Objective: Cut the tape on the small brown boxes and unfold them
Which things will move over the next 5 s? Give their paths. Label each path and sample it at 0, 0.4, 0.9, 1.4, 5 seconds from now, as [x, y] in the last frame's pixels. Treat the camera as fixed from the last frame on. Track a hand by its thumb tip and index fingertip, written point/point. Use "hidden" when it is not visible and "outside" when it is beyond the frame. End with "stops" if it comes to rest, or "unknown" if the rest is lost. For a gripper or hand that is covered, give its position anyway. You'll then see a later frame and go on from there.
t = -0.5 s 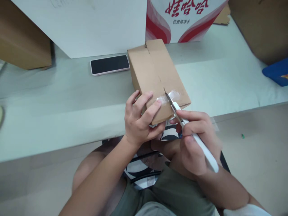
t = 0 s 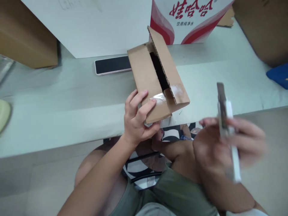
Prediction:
white utility knife: [228, 132] [182, 101] [182, 105] stops
small brown cardboard box: [157, 78] [139, 67] [148, 71] [149, 73] [228, 22]
left hand: [159, 121]/[157, 101] [123, 106]/[113, 90] [125, 96]/[116, 92] [124, 97]/[120, 87] [85, 82]/[99, 92]
right hand: [165, 133]/[168, 116] [166, 112]/[173, 97] [173, 103]/[175, 88] [170, 106]/[183, 87] [217, 74]/[223, 72]

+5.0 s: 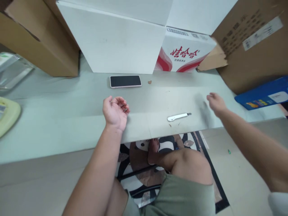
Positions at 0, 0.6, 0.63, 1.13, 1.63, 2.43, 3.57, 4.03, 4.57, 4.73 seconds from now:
left hand: [111, 93]/[120, 101] [103, 95]/[112, 105] [102, 95]/[112, 105] [94, 99]/[104, 107] [67, 103]/[71, 109] [50, 109]/[50, 116] [65, 103]/[78, 104] [65, 102]/[78, 106] [52, 109]/[49, 117] [46, 110]/[42, 116]
right hand: [205, 95]/[209, 94] [195, 107]/[195, 102] [195, 107]/[195, 103] [195, 108]/[194, 105] [162, 80]/[159, 74] unknown

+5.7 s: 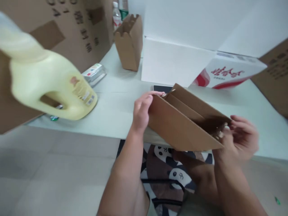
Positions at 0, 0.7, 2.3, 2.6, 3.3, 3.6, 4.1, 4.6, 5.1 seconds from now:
small brown cardboard box: [187, 120] [185, 124] [170, 112] [194, 98] [204, 111] [204, 110] [198, 100] [194, 98] [196, 100]
left hand: [152, 94]/[163, 97] [187, 99]/[184, 94] [160, 92]/[164, 90] unknown
right hand: [220, 127]/[231, 124] [237, 145]/[227, 134] [221, 130]/[206, 126] [217, 145]/[221, 123] [234, 138]/[236, 118] [235, 137]/[240, 118] [230, 140]/[224, 121] [218, 135]/[216, 118] [213, 134]/[217, 117]

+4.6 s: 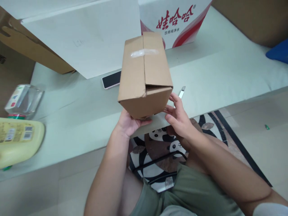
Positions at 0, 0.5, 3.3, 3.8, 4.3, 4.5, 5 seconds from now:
white utility knife: [180, 95] [180, 95] hidden [188, 113] [182, 111] [182, 112] [183, 114]
small brown cardboard box: [145, 77] [149, 77] [161, 89] [161, 88] stops
left hand: [134, 99]/[146, 100] [131, 98]/[144, 99] [179, 133]/[183, 121] [179, 133]/[183, 124] [178, 130]/[181, 124] stops

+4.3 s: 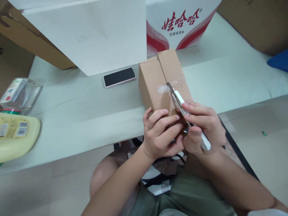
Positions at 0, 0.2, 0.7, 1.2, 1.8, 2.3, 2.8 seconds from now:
white utility knife: [188, 115] [188, 116] [188, 118] [187, 121] [190, 121] [193, 120] [223, 98]
left hand: [180, 134]/[184, 128] [181, 133]/[184, 127] [181, 133]/[183, 127] [179, 131]/[180, 126] [181, 132]/[181, 127] [181, 134]/[180, 125] [165, 124]/[159, 109]
right hand: [186, 129]/[179, 118] [189, 130]/[180, 120] [186, 131]/[181, 128] [182, 133]/[179, 132] [187, 132]/[182, 129] [193, 135]/[184, 131] [216, 118]/[212, 113]

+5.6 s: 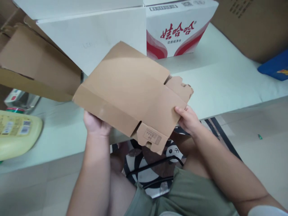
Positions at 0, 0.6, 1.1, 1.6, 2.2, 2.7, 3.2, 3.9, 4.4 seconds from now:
small brown cardboard box: [133, 96] [174, 78] [242, 18] hidden hidden hidden hidden hidden hidden
small brown cardboard box: [40, 67] [40, 67] [40, 67] [40, 67] [41, 71] [61, 68] [140, 107] [137, 105] [142, 101]
left hand: [89, 95]/[102, 97] [99, 100]/[104, 101] [102, 99]/[105, 103] [92, 98]/[97, 103] [57, 109]/[59, 114] [47, 113]/[53, 120] [23, 111]/[45, 111] [86, 101]/[97, 103] [106, 110]/[92, 91]
right hand: [175, 104]/[172, 105] [202, 99]/[200, 100] [240, 58]/[249, 60] unknown

